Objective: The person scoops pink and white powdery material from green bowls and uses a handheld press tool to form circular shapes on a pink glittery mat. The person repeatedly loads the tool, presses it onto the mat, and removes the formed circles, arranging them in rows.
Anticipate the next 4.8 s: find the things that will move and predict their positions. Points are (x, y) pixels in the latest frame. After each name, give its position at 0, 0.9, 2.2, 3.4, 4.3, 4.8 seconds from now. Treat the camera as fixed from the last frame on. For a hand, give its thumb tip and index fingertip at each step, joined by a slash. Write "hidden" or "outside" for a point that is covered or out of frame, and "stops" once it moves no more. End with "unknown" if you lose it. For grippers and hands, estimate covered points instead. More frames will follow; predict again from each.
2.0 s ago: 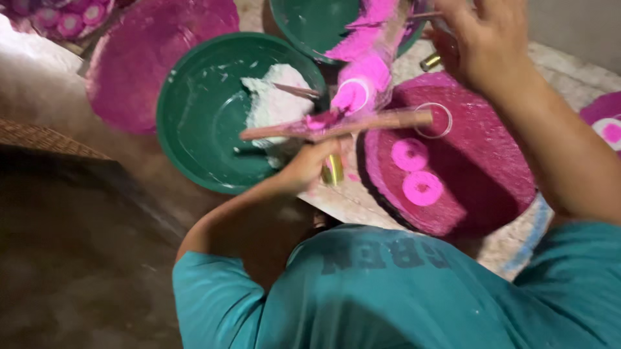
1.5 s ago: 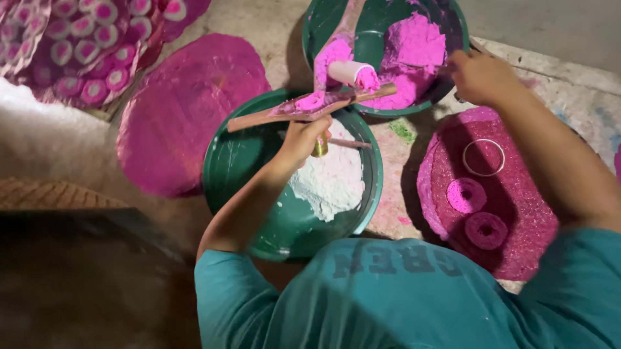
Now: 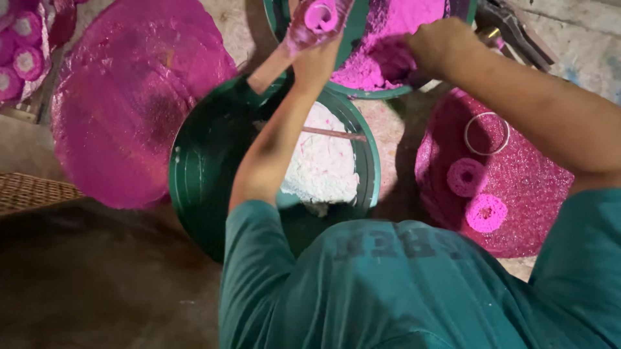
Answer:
wooden press with brass cylinder: (312, 31) (311, 59) (336, 98) (303, 98) (289, 68) (294, 54)
pink-coated wooden spatula: (400, 44) (436, 41) (493, 81) (394, 96) (342, 89) (341, 85)
left hand: (342, 23)/(333, 8) (334, 42)/(315, 1) (363, 116)/(360, 93) (331, 93)/(322, 55) (312, 69)/(302, 46) (308, 51)/(296, 22)
right hand: (419, 77)/(419, 52) (484, 48)/(462, 43) (398, 109)/(399, 98) (469, 121)/(438, 93) (372, 119)/(364, 89) (378, 113)/(369, 89)

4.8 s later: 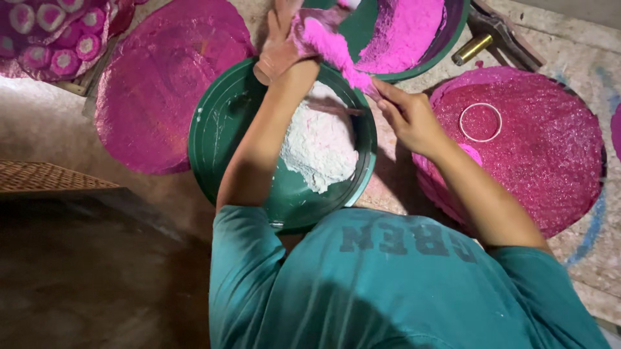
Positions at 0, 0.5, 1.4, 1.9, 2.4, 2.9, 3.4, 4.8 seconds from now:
wooden press with brass cylinder: (306, 39) (349, 63) (529, 229) outside outside outside outside (523, 183)
wooden plunger with white piston: (344, 6) (420, 72) outside outside outside outside outside (586, 198)
thin white ring: (480, 122) (480, 122) (480, 122) (480, 122) (480, 122) (470, 172) (491, 190) (590, 218)
round glittery pink mat: (512, 150) (512, 150) (512, 150) (534, 178) (587, 208) outside stops
left hand: (321, 36)/(310, 7) (370, 82)/(381, 80) (536, 262)/(542, 245) (455, 143)/(442, 129) (470, 212)/(448, 184) (493, 185)/(498, 175) (489, 194)/(492, 174) unknown

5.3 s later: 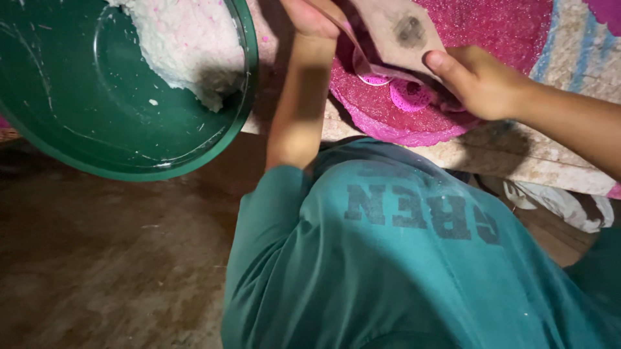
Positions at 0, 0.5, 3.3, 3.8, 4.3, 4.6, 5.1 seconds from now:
wooden press with brass cylinder: (351, 27) (372, 10) outside outside outside outside (581, 53)
wooden plunger with white piston: (406, 33) (433, 15) outside outside outside outside outside
thin white ring: (374, 70) (374, 70) (374, 70) (374, 70) outside (386, 2) hidden
right hand: (434, 55)/(436, 85) (460, 39)/(454, 56) outside/(446, 20) outside/(472, 7) outside/(481, 1) (540, 18)/(487, 34) (558, 120)/(525, 108)

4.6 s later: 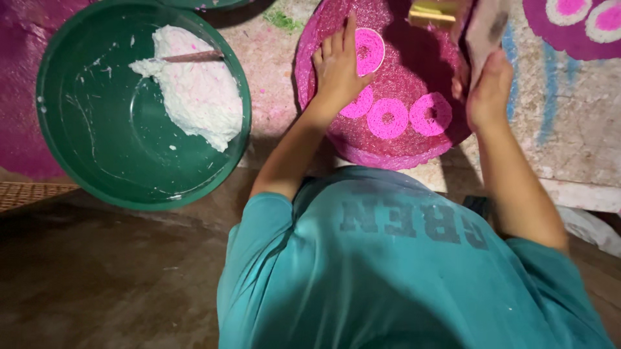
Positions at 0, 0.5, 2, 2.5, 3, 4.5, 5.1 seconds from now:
wooden press with brass cylinder: (456, 19) (544, 80) (40, 36) (36, 21) (59, 13) outside outside
wooden plunger with white piston: (487, 29) outside hidden hidden hidden hidden hidden
thin white ring: (365, 50) hidden hidden outside stops
left hand: (374, 76)/(346, 13) (434, 81)/outside (77, 50)/(76, 43) (74, 33)/(66, 28) (92, 30)/(87, 25) outside outside
right hand: (505, 54)/(464, 70) (534, 138)/(506, 130) outside outside outside (100, 3)/outside (152, 39)/(126, 6)

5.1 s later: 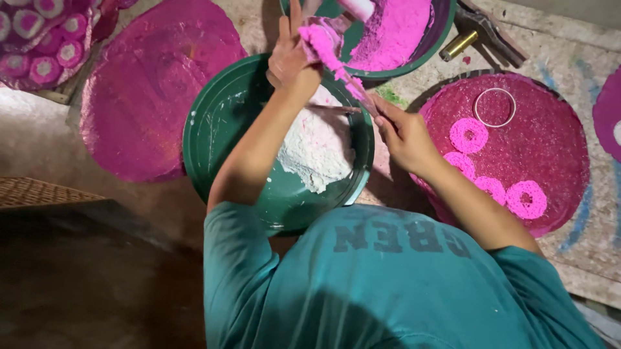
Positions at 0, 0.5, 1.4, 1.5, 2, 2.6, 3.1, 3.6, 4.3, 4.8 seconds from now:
wooden press with brass cylinder: (320, 44) (337, 81) (315, 51) (313, 45) (298, 31) (329, 65) (273, 58) (401, 134) (549, 204) outside
wooden plunger with white piston: (351, 8) (351, 8) (351, 8) (351, 8) (351, 8) (351, 8) (451, 62) (550, 116) outside outside
pink-coated wooden spatula: (349, 82) (465, 93) (352, 49) (353, 77) (367, 65) (502, 105) (397, 42) (419, 53) (455, 71) hidden
left hand: (324, 39)/outside (351, 84)/(339, 35) (331, 51)/(325, 25) (330, 52)/(331, 20) (323, 48)/(325, 40) (345, 64)/(338, 18) (293, 73)/(296, 66) (426, 155)/(426, 129) (537, 234)/(554, 204) (426, 129)/(431, 117)
right hand: (383, 120)/(375, 96) (388, 98)/(383, 85) (398, 95)/(386, 61) (388, 111)/(378, 81) (394, 109)/(391, 82) (414, 94)/(398, 71) (413, 30)/(419, 26) (538, 130)/(575, 76) outside/(587, 230) outside

